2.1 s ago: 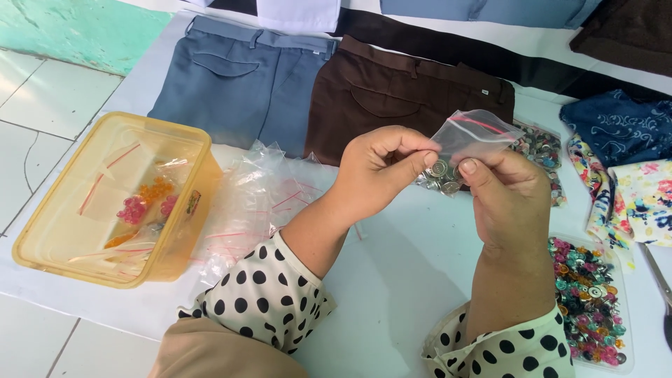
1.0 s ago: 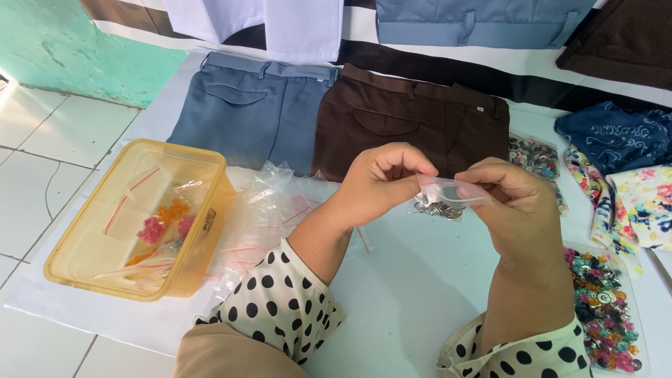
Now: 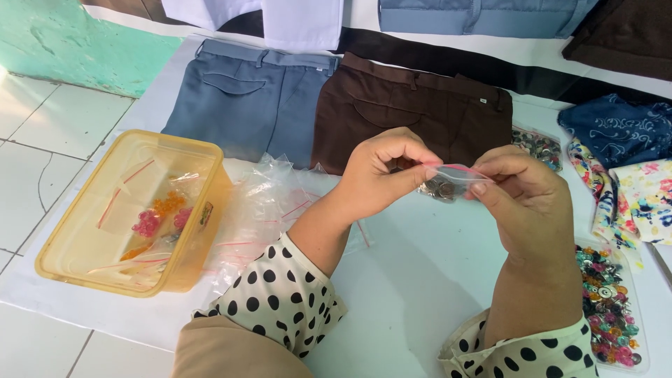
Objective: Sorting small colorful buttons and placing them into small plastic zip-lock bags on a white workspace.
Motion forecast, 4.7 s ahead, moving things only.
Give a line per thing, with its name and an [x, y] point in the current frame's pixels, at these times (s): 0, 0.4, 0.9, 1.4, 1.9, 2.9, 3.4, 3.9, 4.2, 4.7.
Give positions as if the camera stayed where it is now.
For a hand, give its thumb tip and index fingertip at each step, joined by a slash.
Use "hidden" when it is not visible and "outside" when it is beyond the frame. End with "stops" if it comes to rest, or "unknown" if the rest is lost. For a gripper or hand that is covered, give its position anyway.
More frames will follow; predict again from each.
small zip-lock bag of silver buttons: [452, 183] [447, 186] [446, 182] [435, 252] [184, 192] [189, 191] hidden hidden hidden hidden
left hand: [436, 171]/[436, 168] [435, 171]/[438, 165] [429, 165]/[434, 162] [358, 283]/[363, 283] [90, 204]/[92, 205] outside/[352, 359] [497, 322]/[507, 309] [570, 293]/[561, 256] [572, 307]/[565, 282] [547, 273]/[560, 271]
right hand: [474, 186]/[478, 175] [476, 180]/[478, 172] [480, 174]/[481, 174] [437, 244]/[437, 245] [173, 184]/[171, 184] [356, 327]/[351, 325] [609, 273]/[601, 266] [600, 273]/[580, 248] [617, 295]/[582, 282] [628, 290]/[602, 278]

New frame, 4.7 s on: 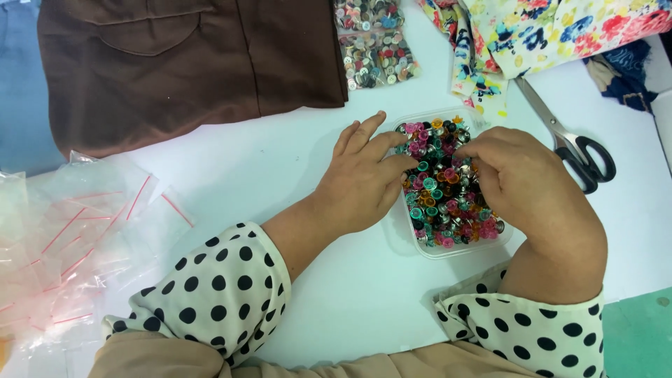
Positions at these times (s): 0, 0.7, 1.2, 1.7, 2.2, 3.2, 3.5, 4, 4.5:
left hand: [398, 173]/[414, 164] [416, 181]/[414, 181] [284, 257]/[281, 257] [291, 265]/[292, 248] [404, 129]/[413, 127] [282, 263]/[280, 250] [287, 266]/[286, 245] [381, 186]/[386, 172] [414, 157]/[417, 149]
right hand: [485, 159]/[459, 153] [446, 169]/[437, 165] [306, 259]/[300, 264] [304, 267]/[298, 265] [432, 143]/[421, 130] [299, 274]/[300, 271] [301, 272]/[296, 265] [465, 151]/[450, 144] [432, 179]/[418, 171]

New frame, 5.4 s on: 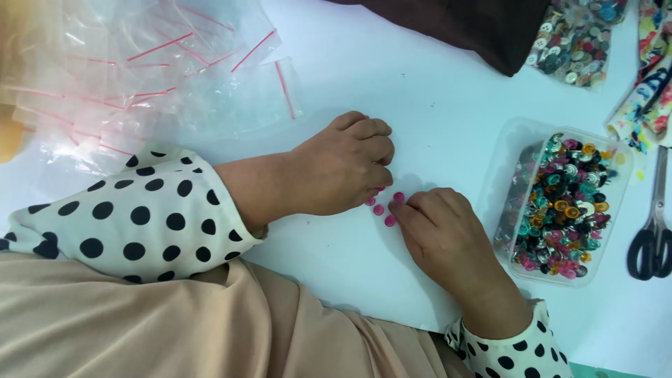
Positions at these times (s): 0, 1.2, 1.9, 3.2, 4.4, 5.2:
pink button: [379, 189] hidden [423, 195] hidden hidden hidden
left hand: [373, 186]/[383, 179] [562, 147]/[569, 155] [419, 176]/[431, 171] [472, 216]/[494, 203] [551, 222]/[548, 225] [567, 226]/[568, 235]
right hand: [398, 209]/[396, 208] [578, 252]/[581, 235] [586, 232]/[590, 217] [643, 234]/[646, 226] [562, 245]/[569, 247] [577, 239]/[591, 253]

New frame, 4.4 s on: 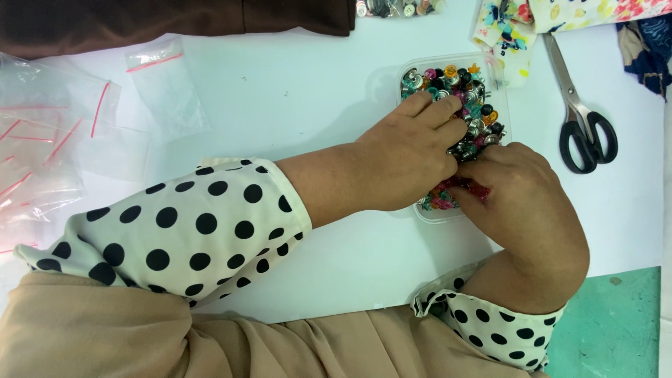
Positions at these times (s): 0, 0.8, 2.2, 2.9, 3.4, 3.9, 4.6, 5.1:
left hand: [436, 169]/[437, 171] [441, 169]/[446, 177] [259, 255]/[242, 170] [226, 237]/[222, 187] [252, 228]/[251, 183] [202, 211]/[209, 166] [218, 242]/[211, 193] [218, 236]/[215, 191]
right hand: [455, 186]/[461, 186] [462, 177]/[476, 185] [277, 216]/[271, 170] [215, 182]/[211, 136] [268, 252]/[260, 198] [216, 218]/[211, 206] [228, 233]/[213, 195] [233, 232]/[216, 193]

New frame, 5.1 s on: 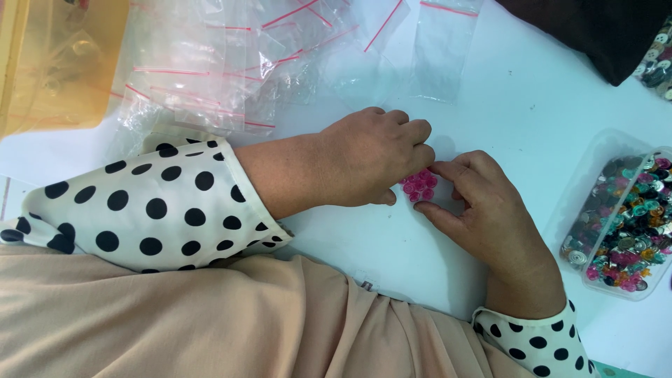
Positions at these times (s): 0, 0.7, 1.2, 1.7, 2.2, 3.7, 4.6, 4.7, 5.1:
clear zip-lock bag with red seal: [443, 53] [445, 44] hidden hidden hidden hidden outside outside [591, 72]
left hand: [385, 199]/[415, 159] [429, 122]/[422, 106] unknown
right hand: [422, 209]/[429, 167] [440, 99]/[445, 94] unknown

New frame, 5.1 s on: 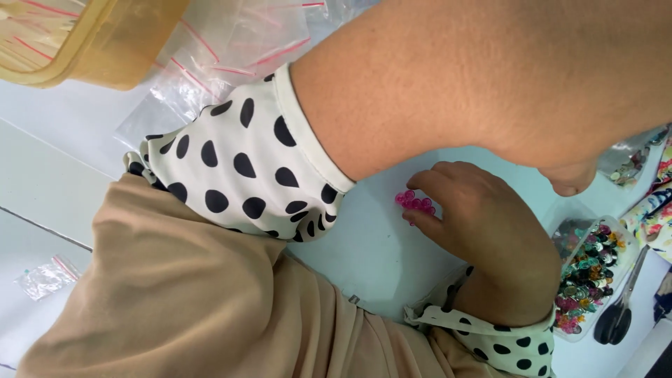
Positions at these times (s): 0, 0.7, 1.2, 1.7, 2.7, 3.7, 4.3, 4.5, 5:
clear zip-lock bag with red seal: [625, 155] [577, 150] [553, 191] [618, 131] [567, 192] [591, 147] [543, 192] [545, 197] [616, 170]
left hand: [542, 180]/[563, 122] [512, 191]/[581, 123] [513, 235]/[579, 178] [563, 194]/[632, 111] [523, 233]/[575, 178] [554, 201]/[596, 142] [521, 229]/[567, 185] [520, 235]/[565, 193] [580, 233]/outside
right hand: [413, 209]/[417, 196] [532, 222]/[554, 226] [595, 206]/[630, 205] [427, 213]/[413, 216] [601, 202]/[633, 207] [439, 213]/[430, 209] [592, 211]/[622, 226] [571, 211]/[597, 206] [431, 244]/[432, 217]

